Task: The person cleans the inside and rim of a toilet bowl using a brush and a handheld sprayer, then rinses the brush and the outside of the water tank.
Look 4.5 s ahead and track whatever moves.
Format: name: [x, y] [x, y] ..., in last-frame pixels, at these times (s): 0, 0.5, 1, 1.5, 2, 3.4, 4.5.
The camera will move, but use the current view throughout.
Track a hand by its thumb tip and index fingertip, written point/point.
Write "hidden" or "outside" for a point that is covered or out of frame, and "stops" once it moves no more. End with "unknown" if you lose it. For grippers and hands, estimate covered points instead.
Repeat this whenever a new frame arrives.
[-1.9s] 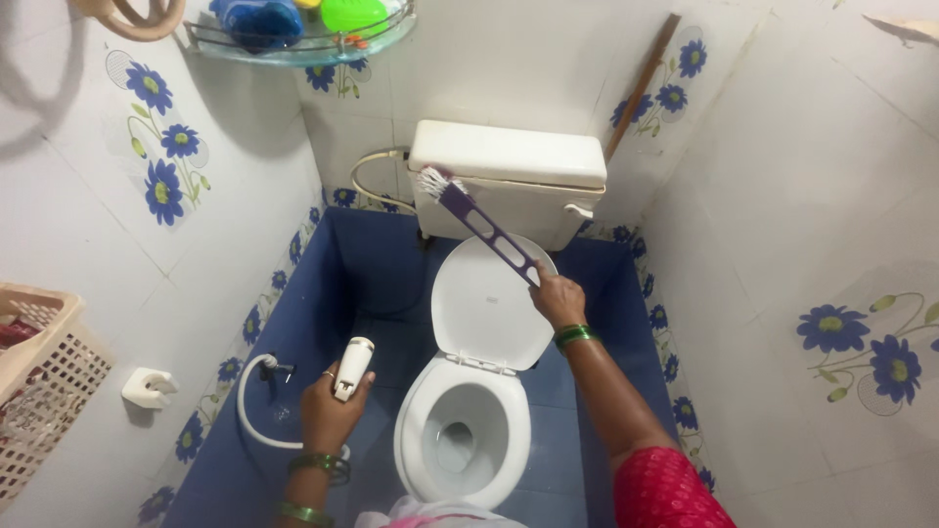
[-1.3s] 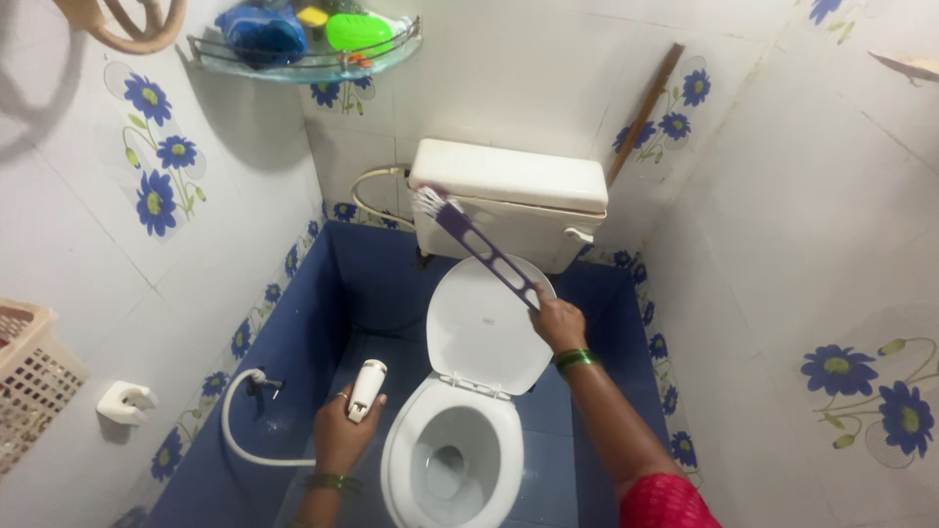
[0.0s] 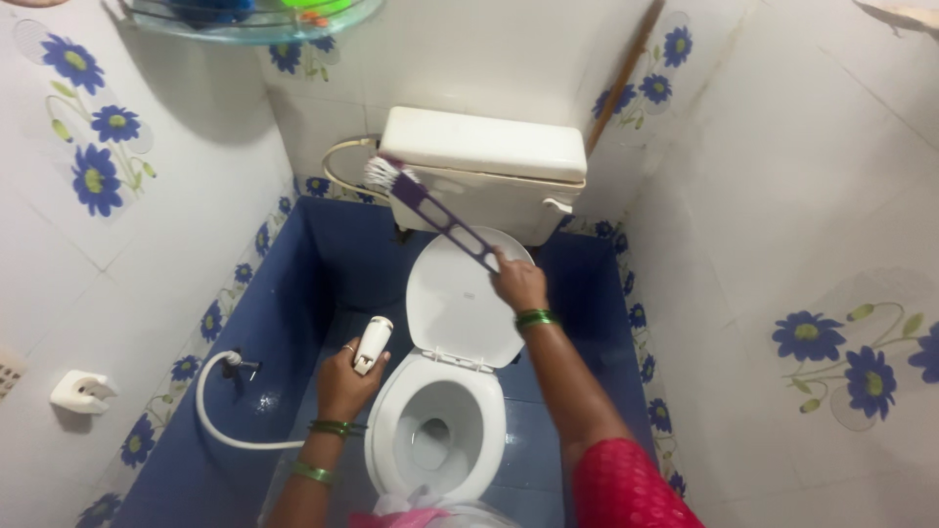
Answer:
purple toilet brush with white bristles: [437, 217] [558, 251] [584, 258] [516, 215] [503, 219] [563, 223] [559, 212]
white handheld sprayer with hose: [371, 346] [349, 355] [370, 352] [360, 353] [324, 317] [295, 338] [269, 362]
left hand: [388, 354]/[365, 340] [368, 361]/[346, 351] [388, 357]/[367, 350] [380, 360]/[357, 352] [343, 320]/[317, 325] [313, 339]/[295, 341] [289, 362]/[270, 370]
right hand: [498, 274]/[496, 248] [591, 334]/[606, 305] [584, 347]/[610, 331] [519, 308]/[545, 291] [509, 311]/[534, 294] [543, 288]/[573, 274] [533, 283]/[564, 278]

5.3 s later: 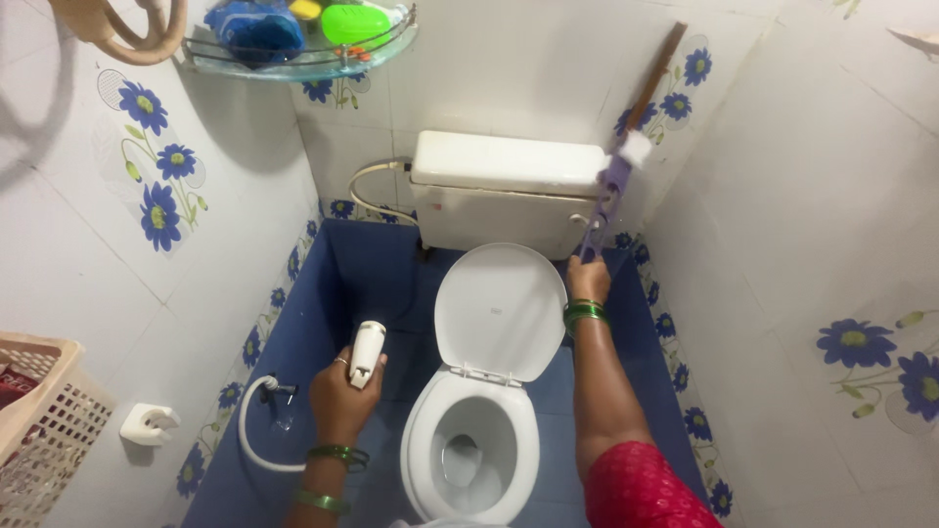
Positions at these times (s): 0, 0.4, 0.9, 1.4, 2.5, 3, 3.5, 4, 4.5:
purple toilet brush with white bristles: [607, 202] [449, 181] [602, 235] [530, 261] [609, 246] [608, 150] [602, 172] [605, 212] [599, 197]
white handheld sprayer with hose: [365, 353] [359, 362] [348, 383] [377, 388] [424, 378] [400, 377] [412, 382] [405, 393] [379, 400]
left hand: [385, 356]/[366, 352] [378, 363]/[361, 364] [368, 384]/[348, 385] [398, 389]/[378, 389] [442, 383]/[421, 383] [420, 379]/[399, 379] [429, 384]/[401, 379] [425, 397]/[398, 390] [398, 403]/[378, 403]
right hand: [573, 258]/[592, 262] [467, 252]/[482, 234] [569, 307]/[597, 301] [543, 345]/[561, 322] [591, 336]/[619, 324] [674, 205]/[673, 208] [644, 212]/[648, 216] [646, 261]/[654, 244] [616, 263]/[632, 250]

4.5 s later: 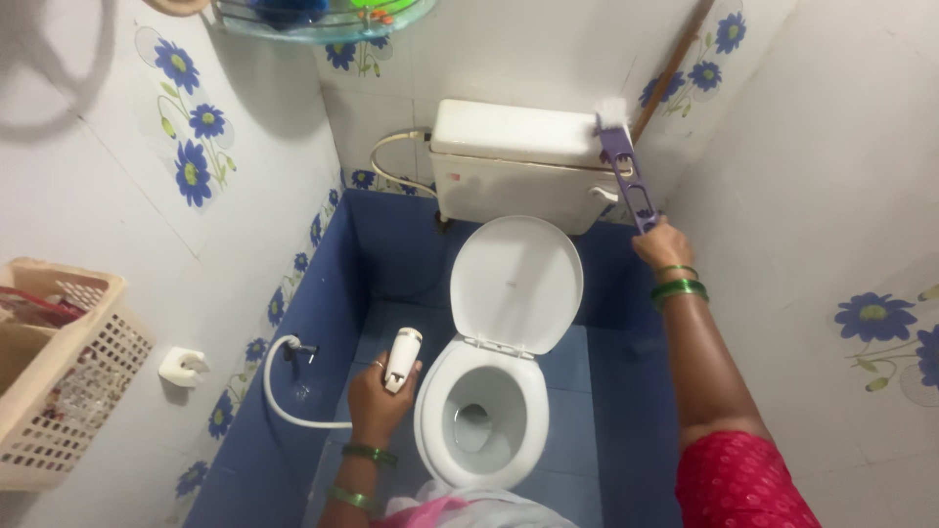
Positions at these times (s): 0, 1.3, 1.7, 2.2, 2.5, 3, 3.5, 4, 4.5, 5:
purple toilet brush with white bristles: [627, 170] [496, 156] [576, 199] [533, 279] [567, 353] [508, 296] [539, 367] [601, 333] [499, 340] [489, 403]
white handheld sprayer with hose: [402, 359] [398, 346] [374, 350] [435, 351] [443, 364] [425, 388] [443, 377] [468, 369] [455, 381] [449, 383]
left hand: [421, 363]/[401, 363] [415, 348]/[398, 346] [392, 351]/[375, 349] [451, 362]/[430, 350] [459, 370]/[438, 369] [441, 390]/[418, 384] [458, 382]/[435, 376] [484, 375]/[462, 378] [470, 387]/[449, 384] [465, 387]/[444, 380]
right hand: [641, 238]/[658, 225] [509, 228]/[527, 221] [562, 282]/[582, 274] [551, 346]/[569, 333] [564, 409]/[583, 401] [527, 356]/[541, 346] [580, 394]/[582, 388] [616, 401]/[639, 384] [530, 381]/[537, 374] [523, 440]/[531, 427]

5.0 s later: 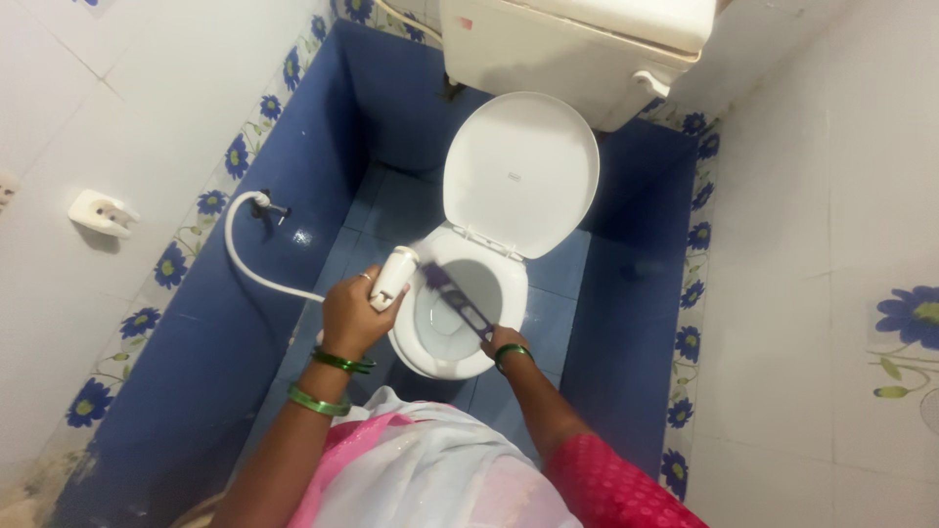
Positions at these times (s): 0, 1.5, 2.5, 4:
purple toilet brush with white bristles: [455, 298] [523, 379] [550, 386] [442, 304]
white handheld sprayer with hose: [392, 279] [398, 346] [422, 385] [336, 360]
left hand: [408, 286]/[387, 274] [405, 358]/[389, 346] [408, 396]/[412, 387] [327, 370]/[322, 364]
right hand: [482, 340]/[494, 329] [524, 441]/[544, 435] [571, 447]/[591, 430] [445, 361]/[470, 338]

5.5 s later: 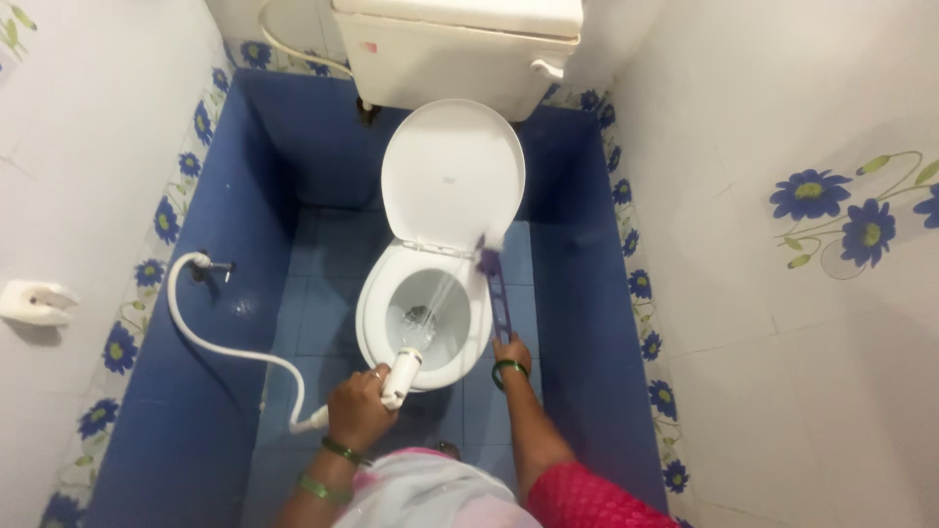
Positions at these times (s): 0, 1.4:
purple toilet brush with white bristles: [496, 287] [500, 199]
white handheld sprayer with hose: [401, 378] [387, 334]
left hand: [391, 390]/[389, 369] [390, 352]/[377, 338]
right hand: [491, 336]/[513, 329] [514, 272]/[534, 253]

